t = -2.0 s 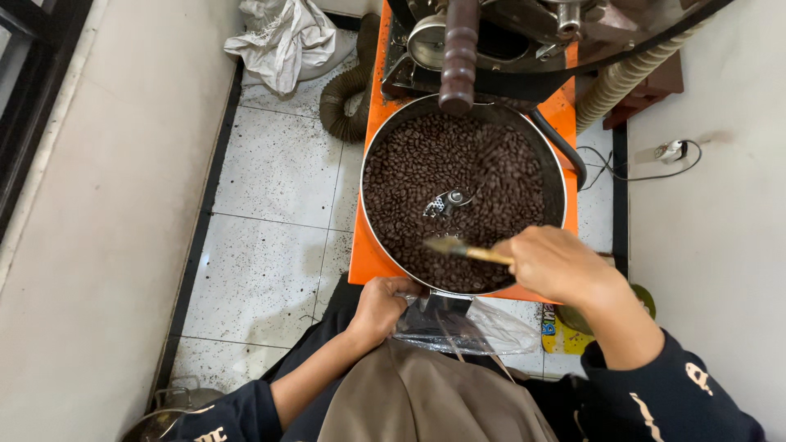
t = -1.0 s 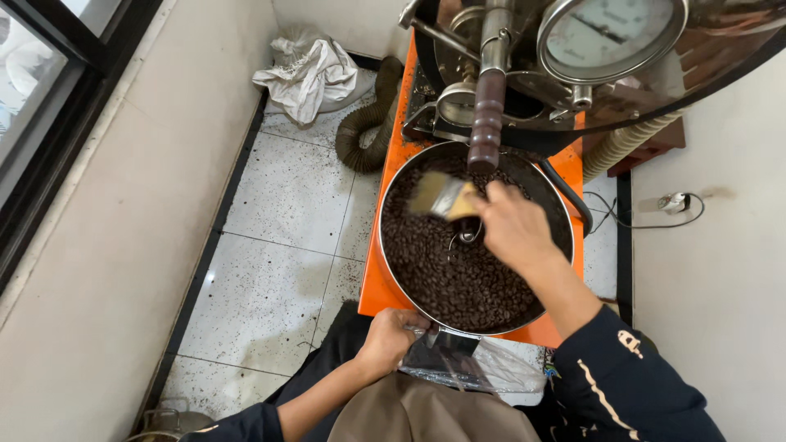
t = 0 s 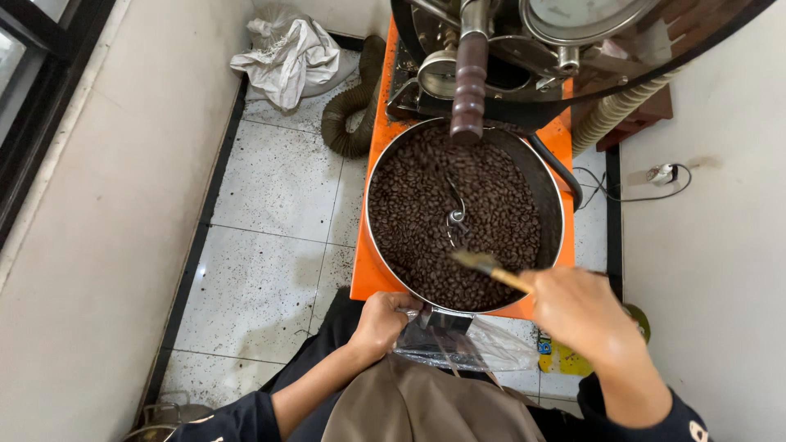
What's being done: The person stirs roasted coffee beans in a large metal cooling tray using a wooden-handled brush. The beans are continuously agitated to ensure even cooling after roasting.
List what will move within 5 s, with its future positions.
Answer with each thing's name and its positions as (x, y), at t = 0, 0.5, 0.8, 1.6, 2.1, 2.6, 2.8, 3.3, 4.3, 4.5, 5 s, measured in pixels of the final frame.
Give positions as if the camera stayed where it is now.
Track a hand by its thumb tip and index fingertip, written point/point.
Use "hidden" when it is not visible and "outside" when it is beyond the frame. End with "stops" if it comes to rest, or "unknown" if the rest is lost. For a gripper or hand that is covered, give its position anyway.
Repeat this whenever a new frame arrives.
wooden-handled brush: (494, 270) (471, 280) (449, 273) (508, 182) (476, 286) (475, 260) (468, 289) (434, 194) (465, 272) (478, 280) (433, 261)
right hand: (560, 297)/(526, 286) (529, 289)/(499, 270) (515, 283)/(467, 267) (540, 212)/(523, 185) (546, 296)/(505, 277) (538, 284)/(501, 271) (536, 294)/(495, 286) (481, 212)/(453, 194) (499, 282)/(492, 283) (509, 283)/(505, 289) (483, 274)/(478, 275)

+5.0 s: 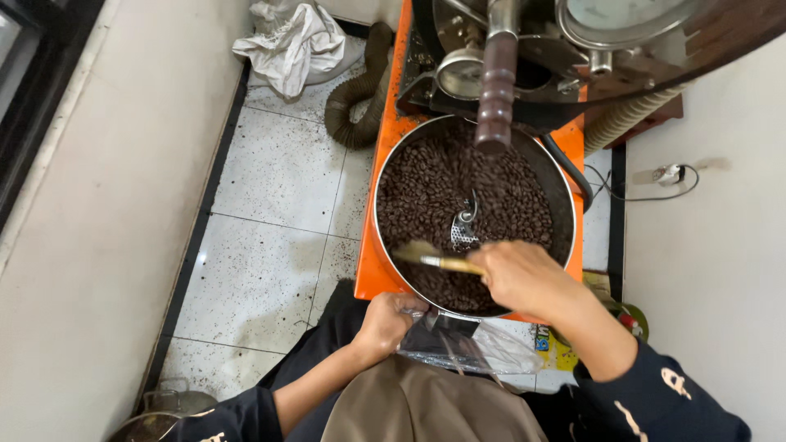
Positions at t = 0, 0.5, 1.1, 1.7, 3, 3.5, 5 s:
wooden-handled brush: (440, 262) (430, 234) (524, 238) (478, 275) (485, 175) (514, 256) (431, 220)
right hand: (491, 278)/(485, 277) (487, 237)/(442, 214) (566, 245)/(567, 256) (510, 283)/(506, 287) (526, 192)/(516, 191) (557, 269)/(567, 277) (475, 222)/(447, 219)

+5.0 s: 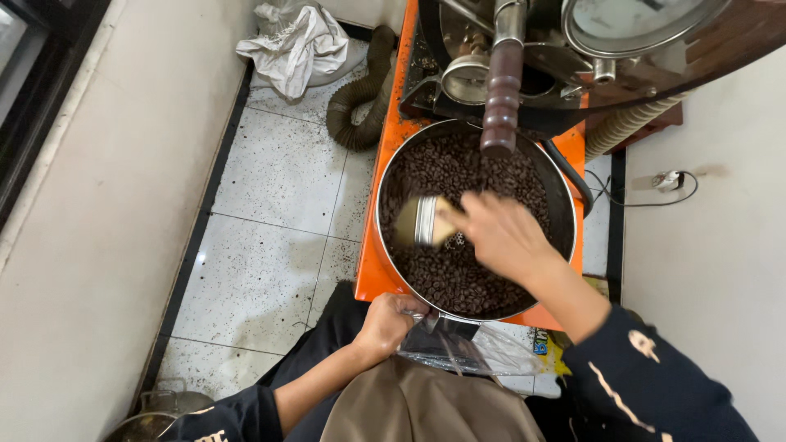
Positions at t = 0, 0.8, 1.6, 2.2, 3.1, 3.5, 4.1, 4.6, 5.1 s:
wooden-handled brush: (434, 221) (524, 254) (498, 283) (437, 237) (434, 187) (521, 211) (464, 280) (478, 285) (441, 252)
right hand: (478, 223)/(450, 220) (584, 274)/(552, 272) (525, 287)/(514, 289) (484, 259)/(463, 244) (481, 204)/(453, 180) (554, 237)/(533, 223) (496, 295)/(497, 298) (508, 295)/(508, 299) (492, 256)/(465, 246)

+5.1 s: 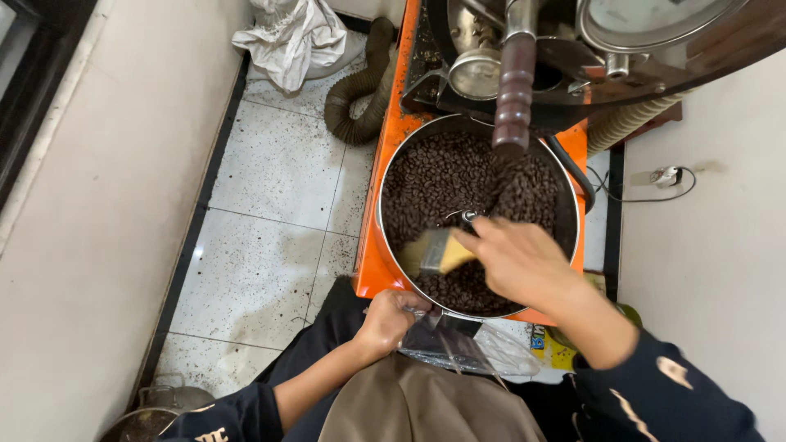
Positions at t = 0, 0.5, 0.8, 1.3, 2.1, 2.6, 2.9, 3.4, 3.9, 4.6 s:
wooden-handled brush: (445, 250) (518, 199) (515, 255) (468, 274) (455, 281) (460, 224) (464, 178) (514, 263) (479, 282) (443, 250)
right hand: (495, 255)/(468, 244) (552, 220)/(550, 221) (565, 273)/(561, 278) (498, 293)/(509, 298) (502, 283)/(478, 282) (532, 248)/(479, 217) (517, 208)/(483, 174) (568, 282)/(532, 262) (508, 296)/(506, 300) (492, 274)/(471, 261)

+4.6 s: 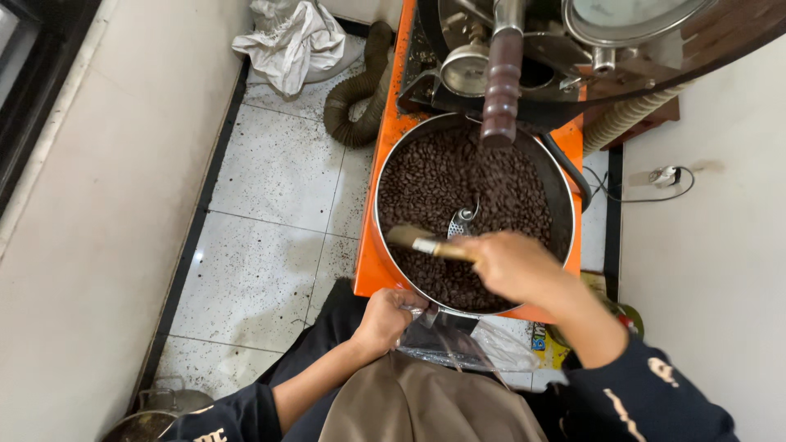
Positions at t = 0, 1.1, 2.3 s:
wooden-handled brush: (435, 247) (522, 236) (462, 250)
left hand: (410, 306)/(426, 300) (401, 322)/(430, 309) (401, 322)/(431, 312)
right hand: (483, 269)/(463, 257) (573, 248)/(558, 253) (518, 265)/(480, 249)

